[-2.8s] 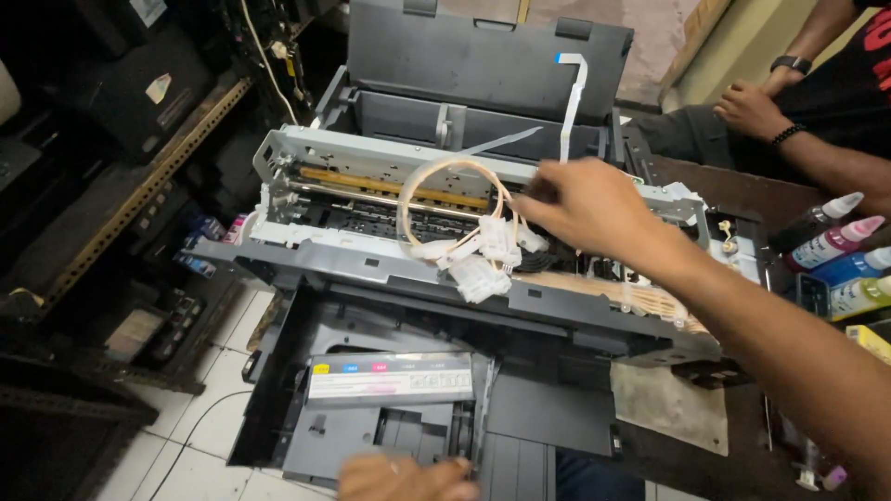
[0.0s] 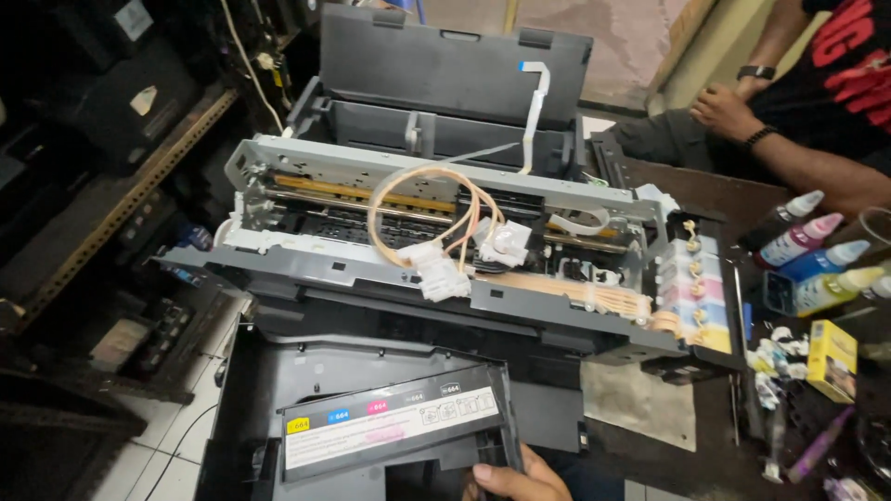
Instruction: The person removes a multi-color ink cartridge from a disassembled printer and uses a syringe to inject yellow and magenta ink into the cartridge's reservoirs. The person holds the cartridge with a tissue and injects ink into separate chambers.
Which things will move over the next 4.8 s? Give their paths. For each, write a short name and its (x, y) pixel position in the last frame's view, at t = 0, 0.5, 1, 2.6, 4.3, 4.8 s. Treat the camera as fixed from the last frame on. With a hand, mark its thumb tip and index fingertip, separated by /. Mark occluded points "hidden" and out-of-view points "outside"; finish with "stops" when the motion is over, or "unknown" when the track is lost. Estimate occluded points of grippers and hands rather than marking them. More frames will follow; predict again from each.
black printer cover with color label: (383, 424) (454, 428) (604, 441) (650, 111) (628, 165) (628, 165)
black plastic plate with pegs: hidden hidden (400, 346) (400, 346) hidden (330, 370)
black plastic plate with pegs: hidden hidden (437, 369) (437, 369) (452, 369) (380, 387)
right hand: (480, 470)/(467, 437) (604, 494)/(609, 410) (673, 472)/(667, 400) (652, 118)/(663, 101) (703, 300)/(699, 319) (574, 423)/(590, 435)

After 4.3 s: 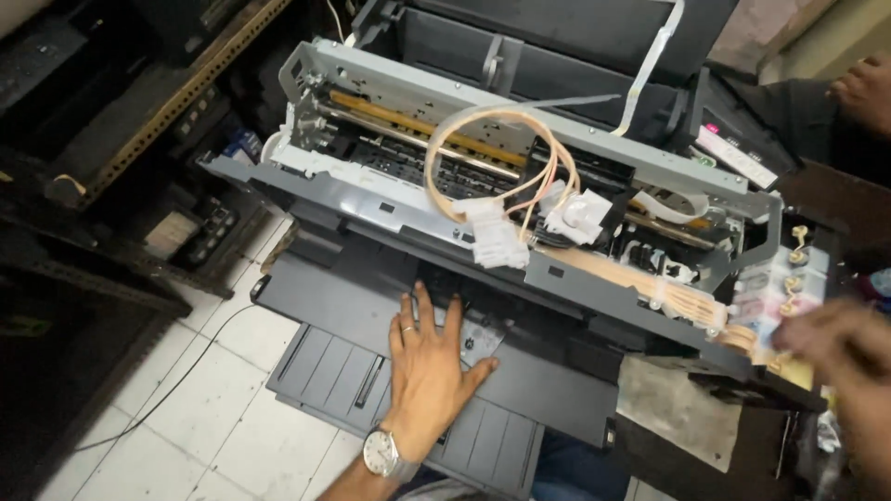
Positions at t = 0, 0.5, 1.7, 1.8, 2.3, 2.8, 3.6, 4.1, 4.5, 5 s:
white ink cartridges on tube ribbon: (529, 225) (529, 225) (512, 221) (525, 222) (527, 268) (582, 209) (478, 359) (475, 346) (482, 352) (484, 347)
black plastic plate with pegs: hidden (353, 312) (313, 300) stops
black plastic plate with pegs: (477, 337) (401, 340) (354, 326) stops
ink-stained syringe: (825, 480) (825, 480) (825, 480) (825, 480) (825, 480) (825, 480) (825, 480) (825, 480) (832, 486) outside
left hand: (494, 361)/(455, 296) (402, 381)/(364, 332) (379, 346)/(389, 340) (389, 346)/(399, 340) (452, 372)/(452, 321) (473, 318)/(473, 263) (470, 355)/(480, 338) (475, 339)/(457, 301) (458, 378)/(429, 322) (431, 449)/(438, 421)
right hand: (794, 330)/(781, 350) (600, 425)/(614, 442) (542, 143)/(558, 142) (549, 148)/(567, 146) (545, 196)/(579, 179) (567, 140)/(603, 114) (494, 380)/(512, 325) (752, 467)/(761, 451) (812, 495)/(843, 491) outside

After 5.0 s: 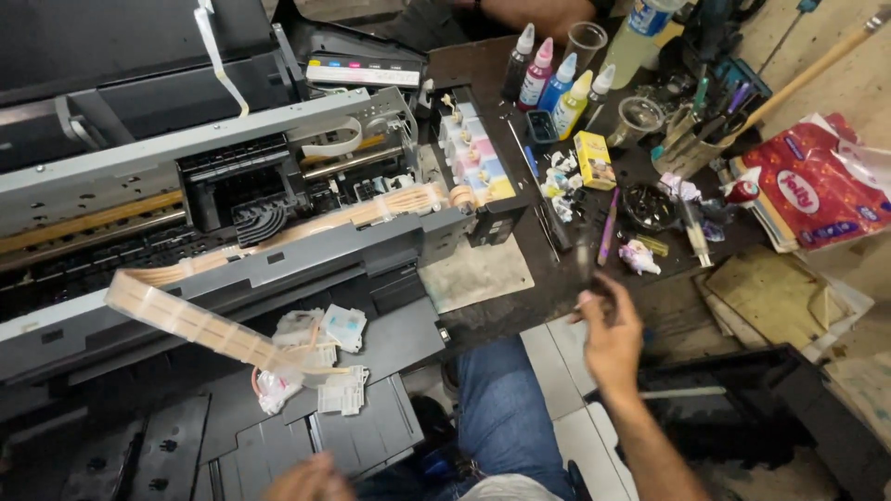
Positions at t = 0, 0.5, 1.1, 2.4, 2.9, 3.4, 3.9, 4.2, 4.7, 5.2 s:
ink-stained syringe: (588, 278) (438, 382) (394, 397) (350, 379) (341, 405) (406, 426) (358, 395) (371, 388) (422, 365) (412, 346)
white tissue: hidden hidden hidden hidden (342, 350) (392, 373) (441, 296) (400, 358) (395, 353) (263, 467)
left hand: (340, 473)/(328, 447) (457, 401)/(453, 380) (413, 425)/(394, 410) (373, 400)/(356, 385) (359, 422)/(328, 394) (404, 456)/(402, 455) (367, 409)/(348, 376) (400, 404)/(353, 362) (418, 393)/(403, 400) (272, 461)/(278, 489)
right hand: (585, 295)/(593, 275) (459, 438)/(465, 388) (580, 198)/(570, 178) unknown

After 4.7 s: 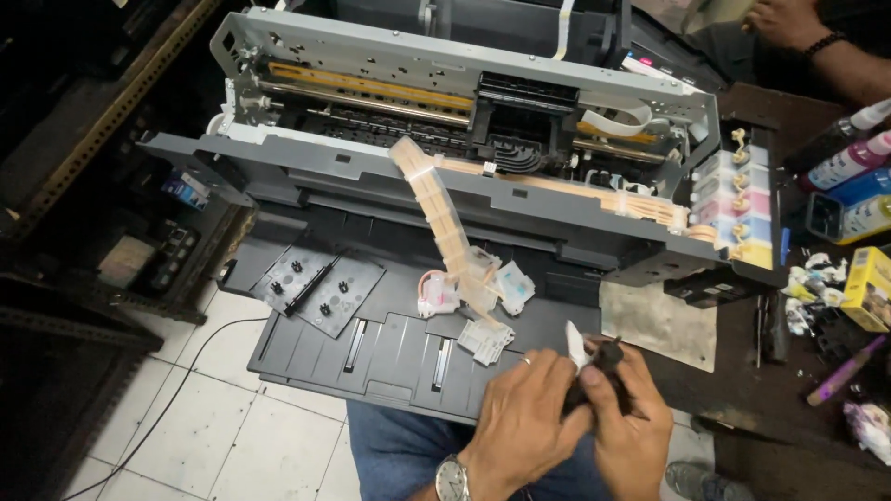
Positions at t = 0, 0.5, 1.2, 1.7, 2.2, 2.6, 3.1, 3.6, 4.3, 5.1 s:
white ink cartridges on tube ribbon: (476, 299) (476, 299) (506, 286) (516, 281) (523, 282) (514, 281) (521, 297) (500, 302) (507, 316) (514, 315)
ink-stained syringe: (596, 373) (586, 350) (581, 297) (588, 295) (597, 300) (605, 292) (563, 359) (535, 337) (561, 326) (557, 342)
white tissue: (576, 345) (423, 358) (448, 286) (466, 288) hidden hidden hidden (482, 276) (472, 284) (484, 356)
left hand: (584, 395)/(565, 391) (435, 360)/(422, 384) (462, 320)/(471, 288) (478, 310)/(477, 300) (480, 308)/(486, 293) (465, 290)/(469, 279) (485, 283)/(480, 286) (526, 292)/(502, 236) (514, 276)/(477, 228) (491, 326)/(500, 308)
right hand: (588, 367)/(582, 350) (557, 348)/(563, 342) (541, 308)/(569, 294) (569, 271)/(562, 280) (578, 270)/(572, 284) (575, 276)/(584, 293) (536, 361)/(539, 351) (497, 336)/(519, 310) (523, 335)/(535, 319) (534, 320)/(534, 310)

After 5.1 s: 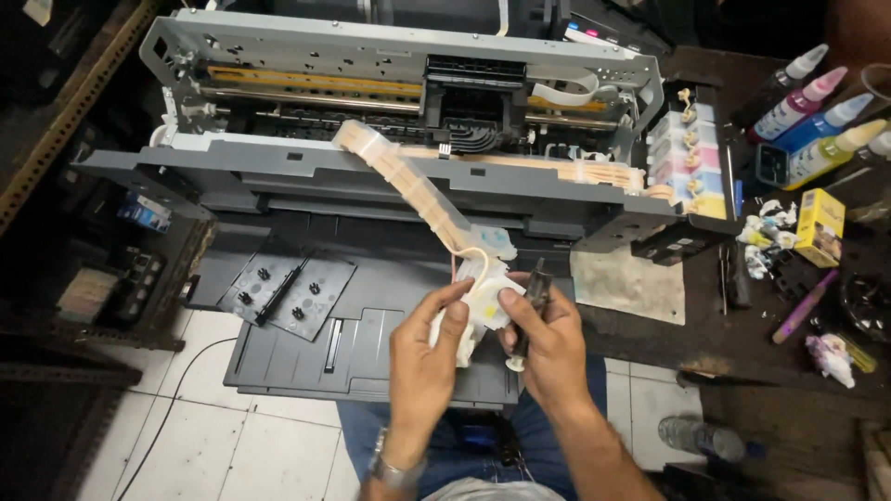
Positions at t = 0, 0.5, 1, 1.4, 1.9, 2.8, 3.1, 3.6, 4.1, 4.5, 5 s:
white ink cartridges on tube ribbon: (487, 292) (474, 298) (481, 296) (484, 295) (480, 294) (476, 295) (476, 283) (476, 277) (473, 279) (478, 275) (480, 275)
ink-stained syringe: (530, 312) (514, 348) (529, 356) (527, 353) (525, 354) (518, 355) (527, 337) (519, 339) (513, 342) (515, 341) (525, 338)
white tissue: (459, 334) (442, 337) (452, 336) (452, 332) (438, 323) (431, 328) (431, 312) (434, 318) (431, 318) (435, 313) (439, 316)
left hand: (462, 303)/(470, 285) (451, 295)/(454, 283) (456, 293)/(460, 283) (465, 293)/(467, 280) (465, 297)/(467, 278) (463, 300)/(462, 279) (460, 283)/(454, 255) (453, 285)/(450, 244) (449, 290)/(450, 262) (456, 286)/(457, 258) (459, 285)/(459, 257)
right hand: (505, 294)/(505, 284) (512, 349)/(501, 334) (512, 369)/(516, 331) (508, 362)/(516, 327) (505, 362)/(503, 328) (501, 359)/(494, 329) (519, 354)/(509, 310) (552, 366)/(553, 351) (537, 367)/(546, 368) (535, 365)/(547, 369) (547, 364)/(563, 373)

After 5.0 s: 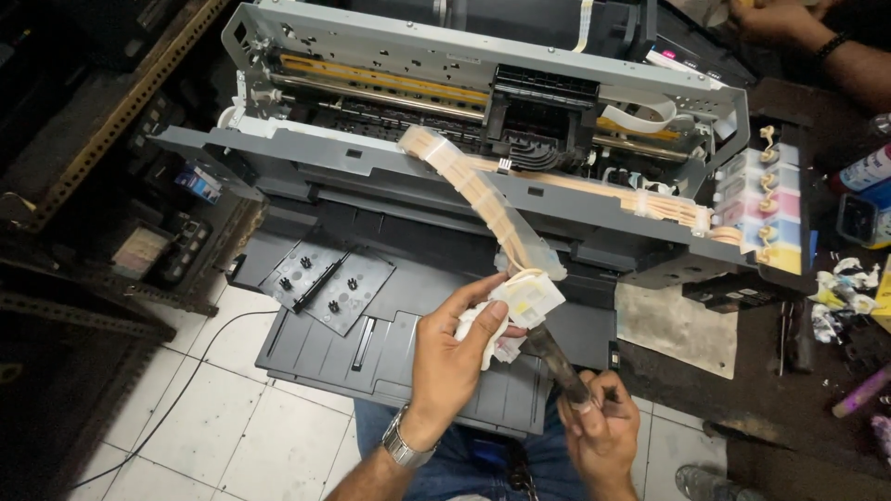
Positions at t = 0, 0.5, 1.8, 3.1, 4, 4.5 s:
white ink cartridges on tube ribbon: (528, 298) (526, 301) (529, 296) (537, 312) (540, 309) (547, 320)
ink-stained syringe: (560, 366) (563, 366) (561, 362) (589, 376) (601, 373) (642, 376)
white tissue: (479, 334) (481, 337) (482, 333) (488, 354) (491, 352) (507, 376)
left hand: (505, 306)/(507, 276) (504, 310)/(508, 281) (506, 308)/(508, 275) (517, 332)/(520, 303) (520, 331)/(520, 301) (533, 344)/(533, 324)
right hand: (581, 398)/(595, 409) (583, 401)/(600, 412) (579, 394)/(599, 413) (625, 405)/(646, 420) (640, 403)/(657, 406) (696, 396)/(717, 401)

